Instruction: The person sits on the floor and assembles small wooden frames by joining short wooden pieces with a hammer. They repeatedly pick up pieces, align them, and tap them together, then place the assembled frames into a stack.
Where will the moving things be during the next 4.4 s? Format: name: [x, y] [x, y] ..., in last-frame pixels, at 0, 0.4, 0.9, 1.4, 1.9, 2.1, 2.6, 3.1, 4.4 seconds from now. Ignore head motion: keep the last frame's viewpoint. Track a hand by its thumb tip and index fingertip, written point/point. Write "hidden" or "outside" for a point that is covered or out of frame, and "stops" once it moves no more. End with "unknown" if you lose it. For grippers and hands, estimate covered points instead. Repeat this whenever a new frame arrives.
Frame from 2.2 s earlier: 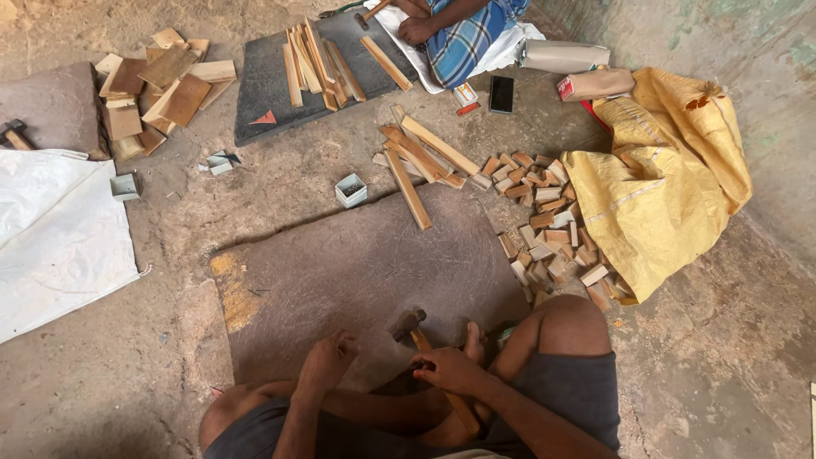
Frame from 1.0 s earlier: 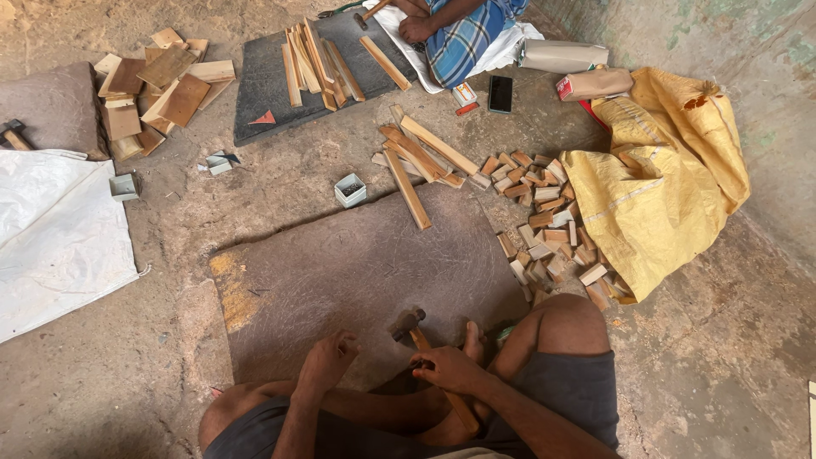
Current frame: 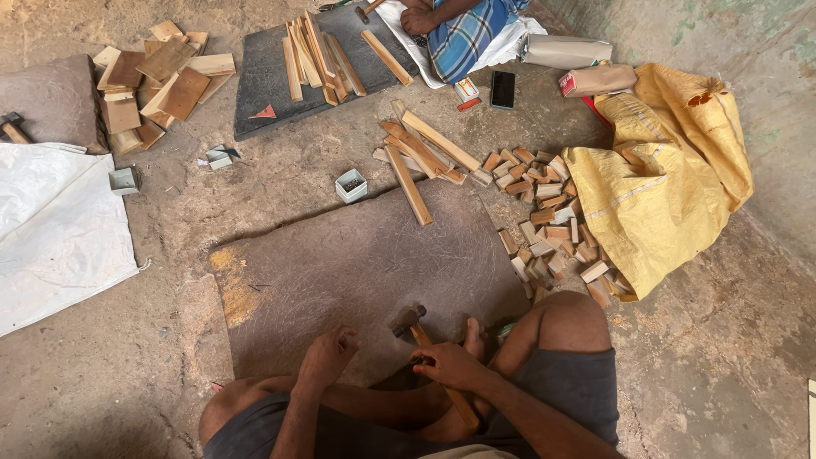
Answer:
long wooden strip: [409, 184] [409, 184] [409, 184] [409, 184] [418, 205] [409, 200] [327, 326] [324, 329] [322, 351]
left hand: [359, 343]/[354, 334] [359, 343]/[354, 333] [359, 343]/[354, 332] [363, 345]/[357, 332] [367, 356]/[363, 346] [366, 355]/[360, 346] [346, 328]/[350, 314] [345, 330]/[346, 309] [277, 328]/[305, 323]
right hand: [418, 369]/[414, 358] [417, 369]/[414, 357] [419, 368]/[414, 357] [415, 353]/[413, 338] [427, 238]/[441, 218] [431, 248]/[428, 244] [410, 371]/[395, 361] [383, 393]/[385, 365] [577, 297]/[556, 269]

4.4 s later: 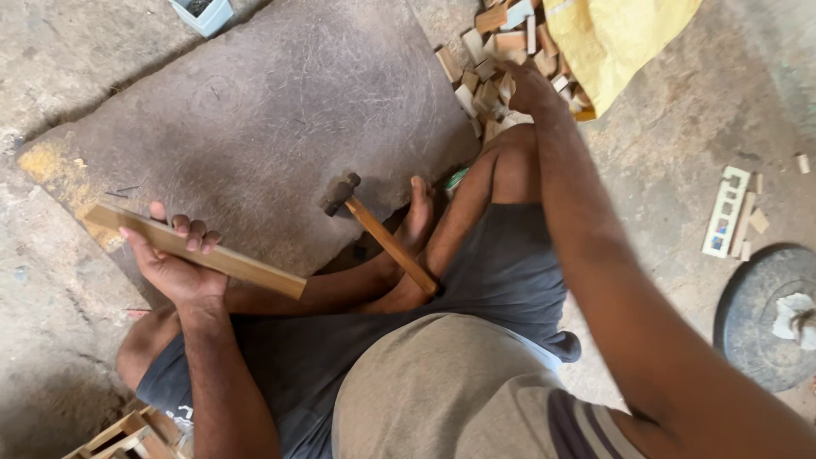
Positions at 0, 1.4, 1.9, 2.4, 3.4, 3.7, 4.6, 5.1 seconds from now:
long wooden strip: [198, 251] [156, 250] [196, 247] [198, 249] [214, 216] [235, 222] [137, 230] [135, 234]
small wooden block: hidden [278, 203] [270, 196] [217, 203] [96, 217] [150, 246] [220, 234] [250, 254]
small wooden block: [447, 64] [447, 64] [447, 64] [447, 64] [447, 64] [447, 64] [361, 157] [275, 204]
left hand: [119, 230]/[162, 212] [222, 191]/[197, 165] [277, 210]/[259, 182] [276, 212]/[258, 191] [107, 235]/[113, 251] [170, 252]/[148, 262] [105, 223]/[82, 194] [98, 201]/[59, 173]
right hand: [516, 94]/[492, 59] [282, 221]/[270, 194] [279, 210]/[269, 188] [351, 240]/[360, 228] [416, 181]/[413, 159] [438, 62]/[447, 37] [373, 147]/[359, 129] [280, 210]/[272, 183]

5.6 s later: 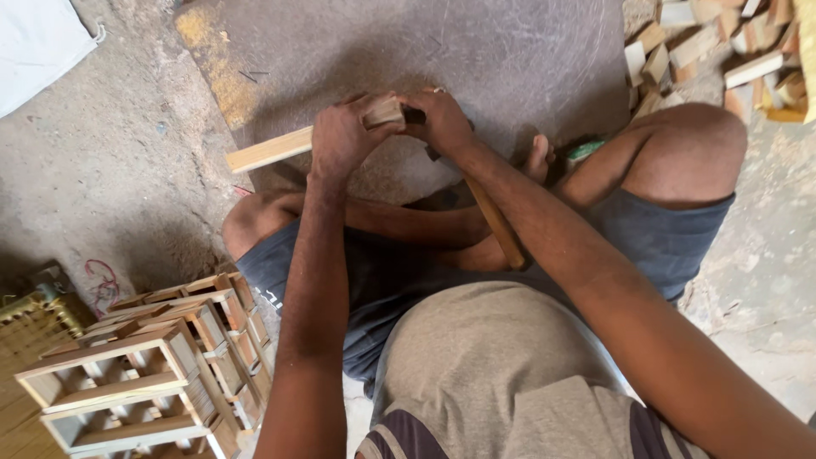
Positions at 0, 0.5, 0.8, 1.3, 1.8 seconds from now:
hammer with wooden handle: [482, 198] [482, 198] [482, 198] [467, 154] [483, 136]
left hand: [399, 130]/[389, 91] [400, 130]/[391, 96] [400, 127]/[391, 99] [402, 131]/[392, 103] [403, 134]/[390, 110]
right hand: [394, 133]/[391, 99] [392, 132]/[393, 104] [390, 141]/[390, 94] [466, 188]/[478, 169] [478, 165]/[489, 158]

